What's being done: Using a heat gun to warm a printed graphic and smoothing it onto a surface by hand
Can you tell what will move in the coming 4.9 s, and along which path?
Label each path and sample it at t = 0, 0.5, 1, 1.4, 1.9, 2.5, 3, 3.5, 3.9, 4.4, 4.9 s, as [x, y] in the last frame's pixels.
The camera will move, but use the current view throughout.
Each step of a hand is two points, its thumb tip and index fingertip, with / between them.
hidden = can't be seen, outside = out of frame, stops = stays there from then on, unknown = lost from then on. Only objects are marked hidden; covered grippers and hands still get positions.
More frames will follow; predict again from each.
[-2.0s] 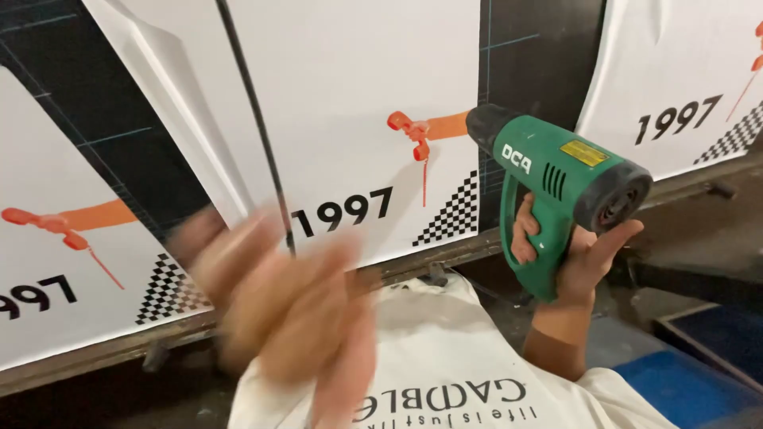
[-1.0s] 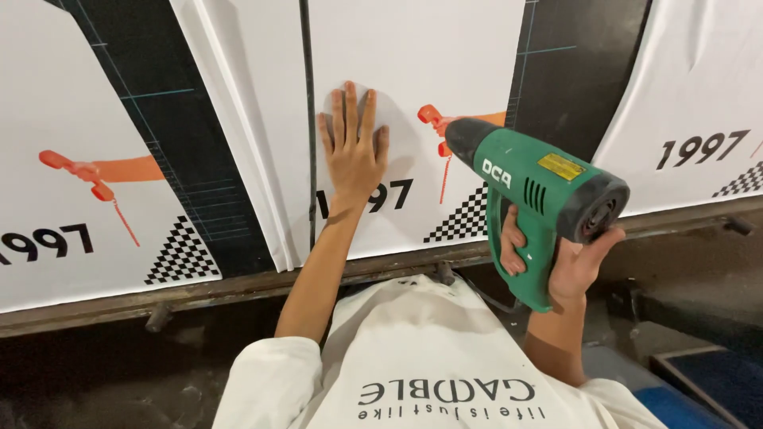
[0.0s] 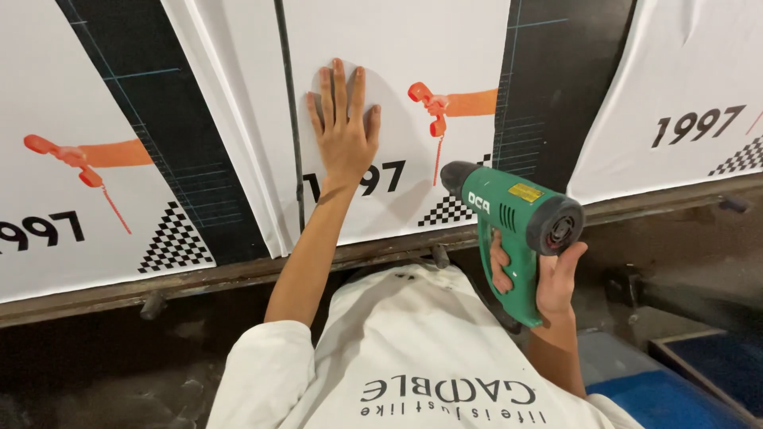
green heat gun: [510, 217] [509, 221] [524, 195] [508, 174] [533, 176] [565, 167] [583, 172] [522, 188] [531, 180] [518, 211] [529, 215]
right hand: [583, 248]/[493, 238] [580, 252]/[489, 241] [602, 232]/[497, 214] [594, 215]/[481, 198] [617, 221]/[504, 200] [643, 219]/[529, 193] [661, 224]/[547, 199] [607, 227]/[494, 214] [610, 230]/[502, 207] [584, 262]/[499, 230] [587, 257]/[502, 231]

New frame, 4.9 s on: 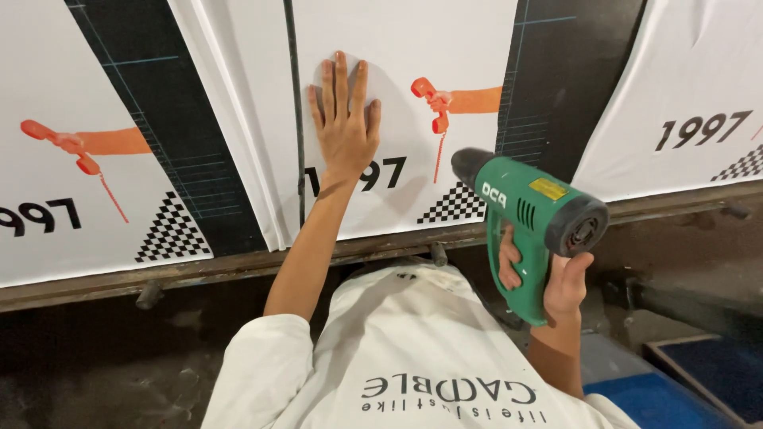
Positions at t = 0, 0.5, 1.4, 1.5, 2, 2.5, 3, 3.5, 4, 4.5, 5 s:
green heat gun: [528, 214] [519, 178] [547, 189] [542, 192] [533, 214] [553, 184] [570, 189] [555, 176] [550, 146] [542, 153] [535, 140]
black power cord: [299, 119] [299, 119] [299, 119] [299, 119] [299, 119] [359, 57] [395, 108] [293, 148] [313, 45] stops
left hand: [371, 99]/[361, 66] [375, 102]/[365, 66] [383, 97]/[370, 62] [388, 93]/[374, 57] [395, 74]/[386, 39] [392, 104]/[366, 69] [411, 178]/[380, 152] [317, 169]/[279, 151] [403, 119]/[393, 80] [414, 73]/[405, 32] [410, 70]/[404, 33]
right hand: [585, 258]/[501, 230] [587, 233]/[491, 202] [614, 242]/[516, 210] [606, 244]/[511, 214] [602, 252]/[509, 236] [624, 199]/[526, 196] [663, 217]/[542, 213] [650, 206]/[530, 206] [648, 177]/[523, 177] [635, 177]/[517, 184] [626, 184]/[508, 169]

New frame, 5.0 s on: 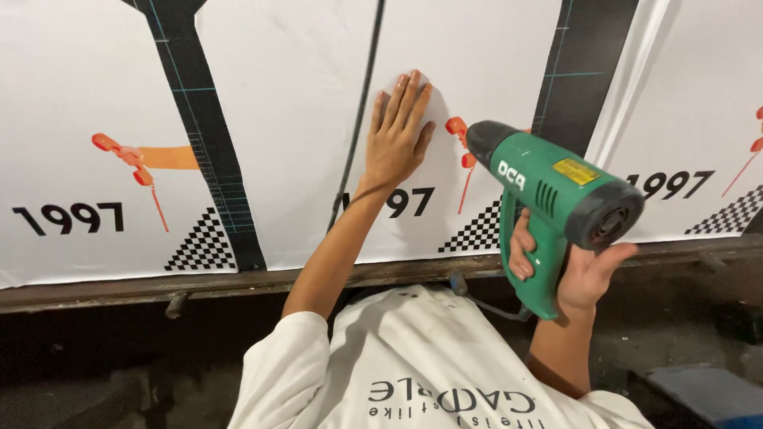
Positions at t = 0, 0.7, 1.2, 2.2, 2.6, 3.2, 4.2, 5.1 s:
green heat gun: [548, 197] [552, 191] [578, 209] [563, 203] [567, 196] [557, 226] [583, 198] [591, 221]
left hand: [430, 118]/[427, 86] [430, 120]/[431, 89] [415, 119]/[423, 90] [433, 130]/[445, 106] [433, 129]/[447, 108] [437, 136]/[454, 116] [436, 137]/[453, 118] [424, 128]/[429, 95]
right hand: [634, 247]/[521, 221] [640, 240]/[526, 221] [667, 255]/[543, 232] [650, 257]/[533, 230] [656, 248]/[540, 229] [647, 269]/[536, 264] [671, 250]/[554, 231] [687, 256]/[563, 239]

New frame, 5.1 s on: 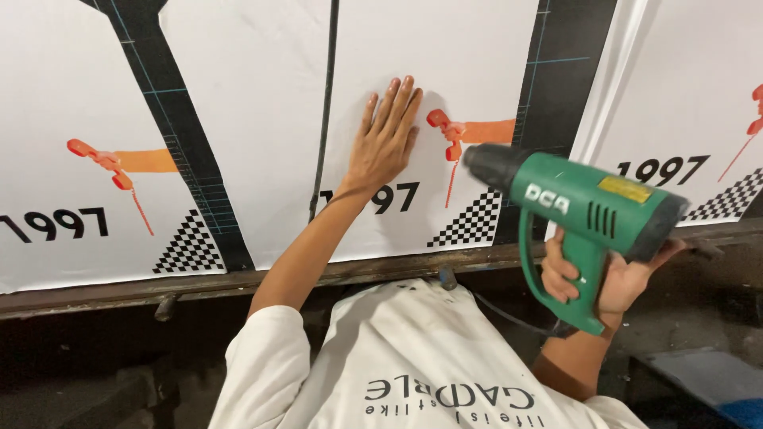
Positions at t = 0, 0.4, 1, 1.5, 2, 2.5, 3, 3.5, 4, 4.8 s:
green heat gun: [584, 217] [605, 192] [614, 198] [609, 194] [574, 195] [601, 195] [568, 203] [559, 194] [547, 186] [543, 188]
left hand: [415, 123]/[420, 90] [418, 126]/[426, 95] [435, 148]/[443, 110] [434, 148]/[444, 111] [436, 149]/[445, 111] [436, 156]/[451, 118] [437, 151]/[450, 116] [439, 150]/[450, 115] [414, 121]/[422, 114] [423, 126]/[419, 127]
right hand: [681, 252]/[555, 235] [689, 248]/[567, 223] [692, 256]/[577, 230] [685, 253]/[568, 227] [656, 247]/[541, 223] [673, 253]/[563, 230] [656, 250]/[539, 232] [642, 241]/[532, 229] [635, 232]/[519, 215] [633, 230]/[516, 215]

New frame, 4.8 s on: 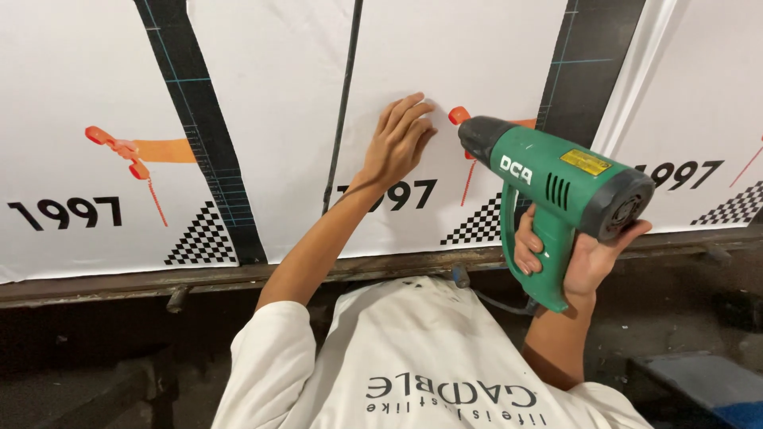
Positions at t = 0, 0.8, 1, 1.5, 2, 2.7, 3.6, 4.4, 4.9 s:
green heat gun: [553, 189] [562, 206] [558, 210] [548, 207] [546, 218] [534, 239] [556, 201] [558, 180] [572, 177]
left hand: [432, 126]/[428, 127] [446, 137]/[454, 100] [447, 137]/[454, 99] [447, 135]/[452, 96] [443, 132]/[450, 95] [439, 126]/[445, 91] [457, 217]/[474, 189] stops
right hand: [645, 233]/[525, 216] [651, 253]/[537, 237] [643, 253]/[533, 243] [637, 249]/[524, 239] [628, 255]/[525, 247] [611, 266]/[526, 280] [641, 245]/[532, 233] [651, 224]/[531, 210] [659, 226]/[542, 210]

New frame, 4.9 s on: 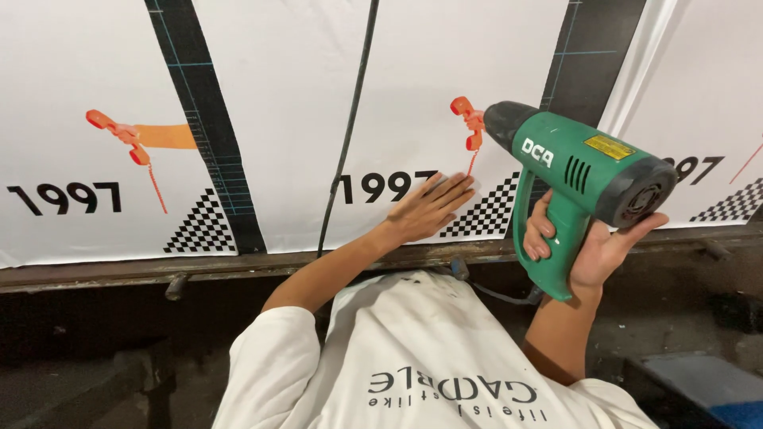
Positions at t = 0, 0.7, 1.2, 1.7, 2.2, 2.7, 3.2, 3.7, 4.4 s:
green heat gun: [573, 175] [566, 210] [555, 217] [554, 195] [568, 176] [594, 199] [591, 195] [563, 167] [568, 203]
left hand: [457, 215]/[476, 190] [448, 204]/[467, 185] [444, 194]/[460, 184] [456, 211]/[473, 185] [456, 214]/[472, 185] [461, 209]/[473, 179] [465, 183]/[481, 154] [466, 184]/[480, 156] [456, 172]/[466, 146]
right hand: [660, 227]/[542, 208] [648, 253]/[539, 241] [637, 258]/[534, 254] [642, 240]/[527, 224] [657, 229]/[538, 209] [682, 250]/[559, 227] [685, 247]/[561, 223] [659, 223]/[535, 201] [661, 246]/[545, 231]

